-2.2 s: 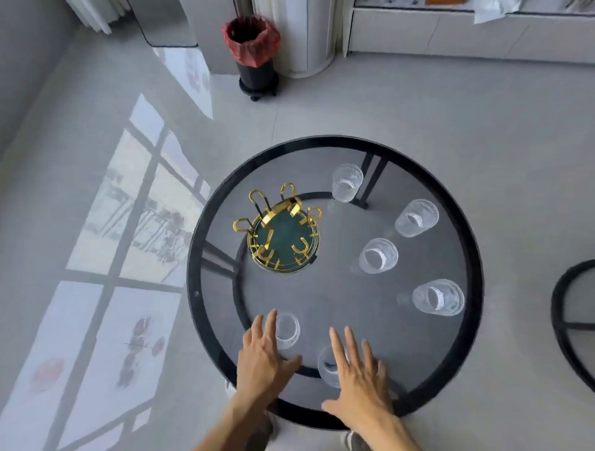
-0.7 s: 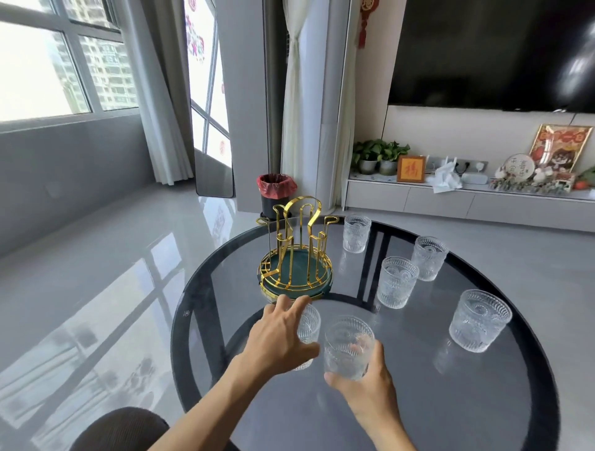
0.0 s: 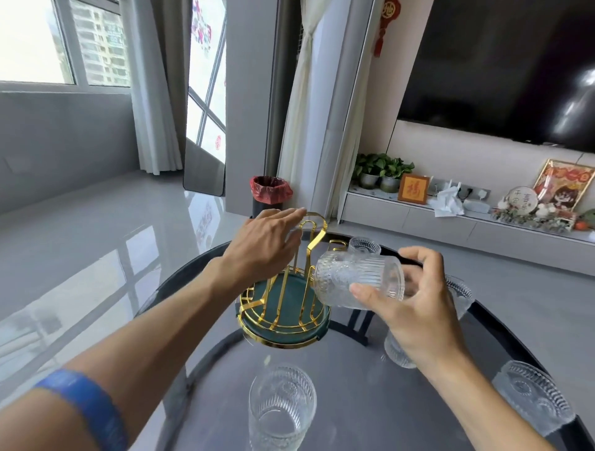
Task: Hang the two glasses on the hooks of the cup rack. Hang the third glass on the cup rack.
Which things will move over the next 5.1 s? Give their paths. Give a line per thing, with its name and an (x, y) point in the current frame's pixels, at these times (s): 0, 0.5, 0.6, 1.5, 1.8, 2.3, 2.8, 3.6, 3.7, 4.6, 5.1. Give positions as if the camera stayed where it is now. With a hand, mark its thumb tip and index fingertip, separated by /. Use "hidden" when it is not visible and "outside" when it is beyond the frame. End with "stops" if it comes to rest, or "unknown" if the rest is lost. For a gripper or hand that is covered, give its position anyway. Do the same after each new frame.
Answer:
clear ribbed glass: (359, 280) (321, 284) (319, 293) stops
clear ribbed glass: (282, 409) (282, 409) (282, 409) (282, 409) (311, 403) (391, 280) (358, 238) (345, 258) stops
clear ribbed glass: (402, 349) (402, 349) (402, 349) (402, 349) (402, 349) (402, 349) (402, 349) (402, 349) (402, 349) (402, 349) (432, 340)
left hand: (300, 227)/(302, 203) (294, 228)/(301, 203) (294, 227)/(302, 202) outside/(311, 347) (339, 440)/(321, 352) (340, 251)/(340, 222) (306, 220)/(306, 210) (308, 226)/(300, 211) (308, 227)/(300, 209) (446, 351)/(422, 290) (466, 350)/(425, 301)
right hand: (354, 288)/(394, 255) (307, 286)/(322, 268) (306, 288)/(319, 270) (343, 407)/(345, 382) (339, 404)/(322, 411) (418, 249)/(404, 255) (350, 221)/(363, 203) (335, 265)/(335, 238) (335, 266)/(336, 235) (466, 362)/(474, 340) (463, 338)/(468, 333)

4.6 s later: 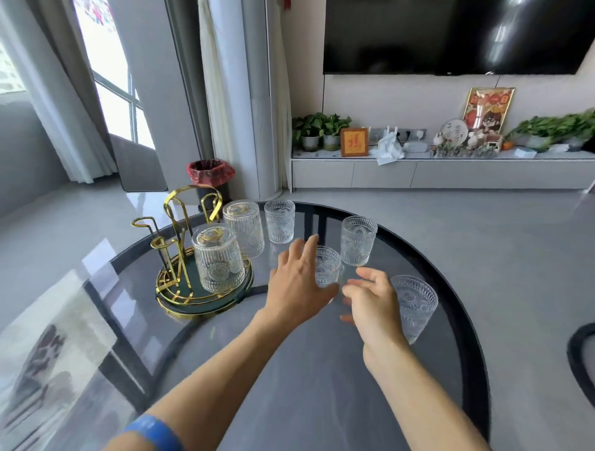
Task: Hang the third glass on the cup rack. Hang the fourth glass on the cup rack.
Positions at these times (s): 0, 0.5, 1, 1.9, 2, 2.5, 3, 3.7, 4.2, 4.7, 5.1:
clear ribbed glass: (324, 267) (317, 277) (243, 217) (211, 179) (212, 185) (213, 204) stops
clear ribbed glass: (412, 307) (412, 307) (412, 307) (412, 307) (412, 307) (412, 307) (412, 307) (412, 307) (403, 302) (304, 277) (185, 219)
left hand: (337, 283)/(314, 236) (333, 278)/(303, 244) (229, 243)/(205, 187) (174, 205)/(179, 185) (171, 203)/(179, 185) (172, 201)/(179, 183) (176, 203)/(181, 184) (328, 299)/(326, 252) (432, 303)/(402, 247) (283, 287)/(271, 247) (169, 262)/(148, 198)
right hand: (347, 288)/(354, 268) (336, 268)/(347, 263) (257, 202)/(260, 204) (202, 178)/(198, 155) (204, 185)/(198, 163) (209, 204)/(199, 189) (218, 211)/(204, 196) (313, 355)/(308, 338) (349, 383)/(345, 362) (319, 259)/(314, 245) (145, 202)/(187, 175)

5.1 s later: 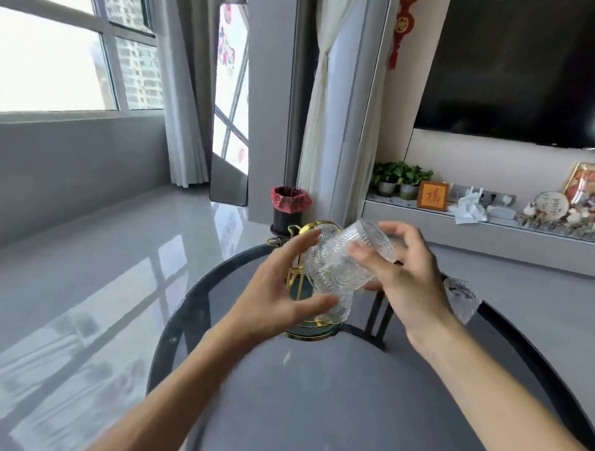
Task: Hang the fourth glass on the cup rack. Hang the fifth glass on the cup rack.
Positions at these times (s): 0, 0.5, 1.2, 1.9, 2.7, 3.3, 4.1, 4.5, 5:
clear ribbed glass: (348, 258) (280, 250) (286, 284) stops
clear ribbed glass: (460, 299) (460, 299) (460, 299) (460, 299) (457, 303) (454, 303) (269, 190) (287, 206) (290, 237)
left hand: (334, 292)/(322, 234) (297, 261)/(269, 233) (302, 299)/(279, 268) (326, 310)/(319, 255) (480, 312)/(456, 269) (484, 322)/(463, 262) (284, 206)/(262, 178) (297, 217)/(279, 192) (296, 252)/(295, 216)
right hand: (344, 243)/(366, 224) (324, 232)/(312, 213) (340, 241)/(312, 211) (420, 317)/(402, 280) (473, 384)/(463, 348) (477, 303)/(445, 305) (320, 226)/(315, 214) (323, 230)/(313, 214) (324, 235)/(313, 215)

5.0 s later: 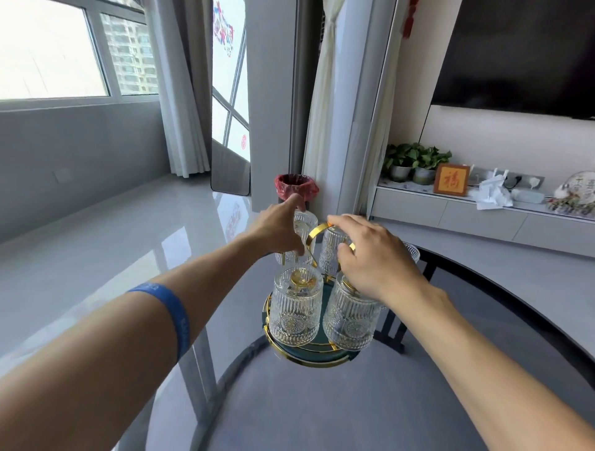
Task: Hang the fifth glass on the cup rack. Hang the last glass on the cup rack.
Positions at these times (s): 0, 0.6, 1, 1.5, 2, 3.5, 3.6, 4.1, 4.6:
clear ribbed glass: (410, 255) (410, 255) (410, 255) (410, 255) (425, 278) (255, 224) (253, 227) (268, 249) (266, 267)
left hand: (305, 257)/(304, 212) (304, 236)/(301, 197) (427, 279)/(433, 228) (446, 304)/(445, 256) (431, 297)/(443, 275) (281, 228)/(238, 192) (278, 231)/(241, 197) (287, 256)/(261, 223) (285, 275)/(259, 243)
right hand: (343, 239)/(328, 211) (347, 248)/(337, 210) (450, 345)/(454, 301) (502, 406)/(509, 360) (485, 389)/(491, 354) (354, 247)/(333, 207) (357, 251)/(331, 211) (359, 246)/(331, 222) (357, 248)/(329, 217)

